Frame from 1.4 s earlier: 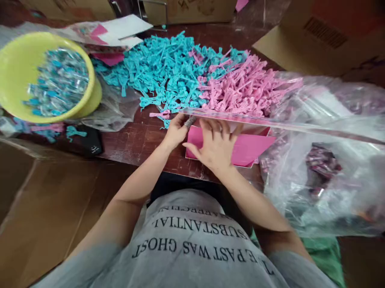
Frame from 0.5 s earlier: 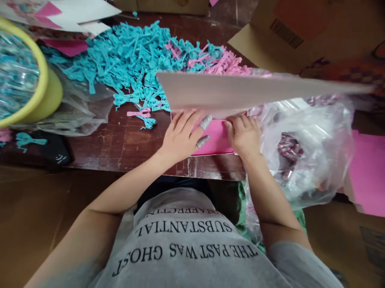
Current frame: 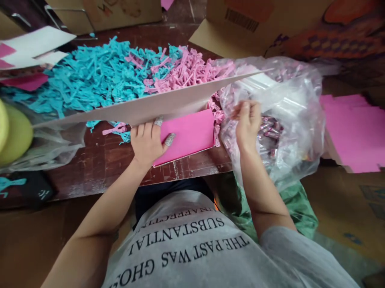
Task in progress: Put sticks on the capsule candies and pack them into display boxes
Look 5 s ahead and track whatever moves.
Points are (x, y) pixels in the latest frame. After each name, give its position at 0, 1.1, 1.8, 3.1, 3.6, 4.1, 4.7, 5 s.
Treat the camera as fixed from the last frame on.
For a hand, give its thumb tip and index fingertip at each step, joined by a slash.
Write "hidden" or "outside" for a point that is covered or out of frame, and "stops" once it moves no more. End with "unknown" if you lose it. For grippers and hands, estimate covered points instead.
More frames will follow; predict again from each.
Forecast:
pink display box with white lid: (177, 122) (172, 101) (174, 106) (175, 110) stops
teal plastic stick: (125, 136) (125, 136) (125, 136) (125, 136) (126, 142) (129, 178) (86, 198) (106, 166)
clear capsule candy with teal cap: hidden hidden hidden hidden (145, 138) (141, 173) (92, 182) (108, 154)
left hand: (174, 136)/(160, 121) (173, 131)/(162, 130) (176, 142)/(171, 132) (125, 151)/(129, 143) (121, 152)/(126, 144) (131, 179)/(139, 176) (96, 197)/(94, 189) (108, 170)/(94, 163)
right hand: (245, 103)/(233, 102) (177, 124)/(185, 118) (185, 129)/(185, 122) (108, 123)/(97, 115) (137, 147)/(139, 138) (146, 174)/(135, 173) (93, 174)/(99, 164) (118, 204)/(113, 199)

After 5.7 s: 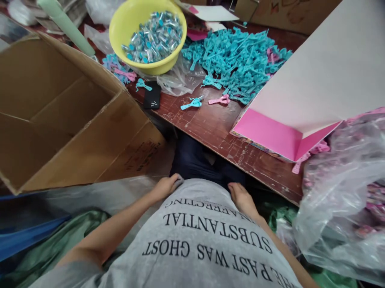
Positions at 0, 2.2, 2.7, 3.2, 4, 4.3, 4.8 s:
teal plastic stick: (191, 104) (191, 104) (195, 101) (214, 102) (243, 125) (242, 128) (247, 121)
clear capsule candy with teal cap: (199, 99) (199, 99) (208, 105) (218, 110) (245, 134) (240, 138) (250, 131)
clear capsule candy with teal cap: hidden hidden (163, 42) (225, 98) (255, 126) (251, 128) (260, 121)
left hand: (180, 177)/(179, 178) (175, 147)/(174, 145) (189, 104)/(192, 100) (211, 106)/(216, 105) (239, 121)/(243, 124) (243, 124)/(242, 130) (244, 120)/(247, 122)
right hand: (230, 185)/(227, 184) (198, 116)/(191, 104) (159, 44)/(158, 39) (224, 100)/(220, 96) (255, 120)/(251, 120) (251, 127)/(250, 120) (260, 120)/(263, 113)

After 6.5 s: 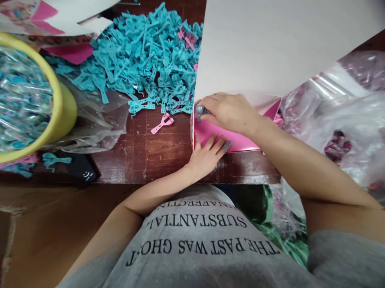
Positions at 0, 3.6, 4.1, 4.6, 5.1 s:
pink display box with white lid: (253, 80) (249, 75) (225, 93) stops
teal plastic stick: (199, 117) (188, 111) stops
teal plastic stick: hidden (136, 105) (136, 105) (133, 123) (133, 126)
clear capsule candy with teal cap: hidden hidden hidden (1, 73) (75, 107)
left hand: (214, 153)/(230, 144) (206, 147)/(218, 138) (150, 124)/(149, 110) (143, 128)/(149, 125) (129, 133)/(129, 128)

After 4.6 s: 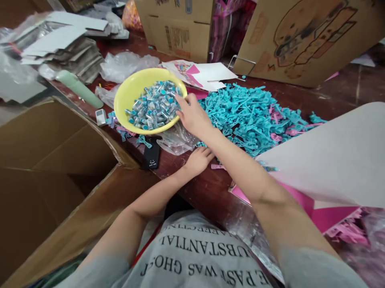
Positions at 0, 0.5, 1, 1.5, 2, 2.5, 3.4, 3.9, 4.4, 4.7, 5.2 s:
pink display box with white lid: (319, 176) (319, 176) (319, 176) (319, 176) (319, 176) (319, 176) (344, 162) (297, 182) stops
teal plastic stick: (202, 145) (200, 147) (193, 157) (179, 158) (171, 158) (190, 165) (259, 174) (261, 170) (260, 167) hidden hidden
clear capsule candy with teal cap: (176, 97) (190, 124) (202, 156) (183, 156) (171, 153) (194, 157) (272, 176) (270, 166) hidden hidden hidden
clear capsule candy with teal cap: hidden hidden hidden hidden (174, 118) (197, 166) (271, 179) (270, 169) hidden hidden hidden
teal plastic stick: hidden (201, 165) (201, 165) (201, 165) (201, 165) (201, 165) (201, 165) (209, 168) (202, 159) (190, 161) (171, 163)
left hand: (208, 154)/(212, 153) (195, 150)/(196, 146) (191, 160)/(195, 161) (171, 161)/(179, 157) (175, 158)/(175, 159) (194, 170)/(195, 167) (251, 205)/(244, 163) (215, 172)/(221, 153) (195, 165)/(203, 158) (189, 165)/(193, 157) (169, 164)/(174, 162)
right hand: (178, 114)/(172, 101) (189, 127)/(190, 122) (201, 159)/(195, 155) (180, 145)/(189, 159) (178, 123)/(174, 121) (201, 172)/(194, 167) (271, 182)/(268, 177) (268, 174)/(266, 170) (256, 172)/(270, 158) (233, 156)/(240, 139) (166, 124)/(167, 121)

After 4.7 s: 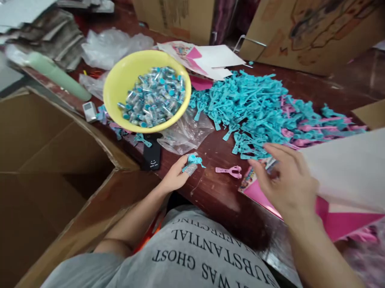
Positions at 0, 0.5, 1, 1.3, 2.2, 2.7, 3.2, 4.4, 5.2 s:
pink display box with white lid: (331, 184) (331, 184) (331, 184) (331, 184) (331, 184) (331, 184) (379, 180) (296, 185) (296, 185)
teal plastic stick: (195, 161) (174, 165) (182, 166) (181, 165) (187, 170) (205, 182) (272, 183) (276, 173) hidden
clear capsule candy with teal cap: hidden (168, 113) (185, 162) (185, 163) (191, 160) (219, 179) (288, 186) (286, 169) hidden
clear capsule candy with teal cap: hidden hidden hidden hidden (196, 172) (220, 186) (288, 189) (285, 173) hidden
teal plastic stick: hidden hidden hidden hidden hidden hidden hidden (236, 138) (170, 165)
left hand: (195, 167)/(198, 157) (173, 166)/(177, 164) (177, 166)/(182, 168) (172, 164)/(180, 162) (191, 174)/(191, 170) (209, 185)/(210, 181) (260, 201)/(252, 159) (239, 139)/(235, 125) (171, 165)/(175, 164)
right hand: (249, 160)/(258, 141) (168, 121)/(168, 117) (185, 164)/(180, 161) (183, 162)/(187, 166) (201, 176)/(193, 170) (229, 182)/(220, 190) (288, 192)/(280, 183) (272, 180)/(279, 169) (154, 120)/(153, 114)

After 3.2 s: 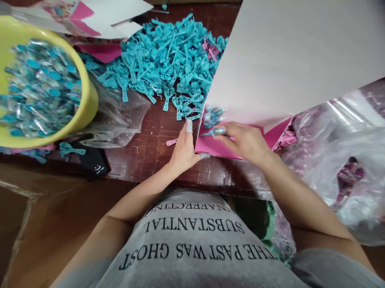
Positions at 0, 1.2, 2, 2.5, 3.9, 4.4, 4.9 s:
pink display box with white lid: (265, 88) (196, 125) stops
teal plastic stick: (209, 134) (208, 122) hidden hidden hidden hidden hidden
clear capsule candy with teal cap: (220, 130) (213, 115) hidden hidden hidden hidden hidden
clear capsule candy with teal cap: (220, 132) (214, 119) hidden hidden hidden hidden hidden
teal plastic stick: hidden (176, 105) (112, 163) (118, 158) (103, 144) (120, 156) (149, 158)
clear capsule candy with teal cap: hidden hidden (33, 116) (120, 152) (98, 133) (119, 144) (158, 150)
clear capsule candy with teal cap: hidden hidden hidden hidden (74, 111) (129, 152) (162, 156)
left hand: (211, 154)/(189, 119) (177, 104)/(168, 91) (110, 163)/(119, 160) (114, 162)/(119, 162) (104, 142)/(115, 143) (123, 158)/(129, 154) (147, 160)/(150, 160)
right hand: (219, 135)/(216, 130) (205, 130)/(210, 117) (46, 123)/(43, 116) (119, 154)/(116, 151) (66, 113)/(69, 108) (129, 157)/(126, 155) (158, 164)/(160, 153)

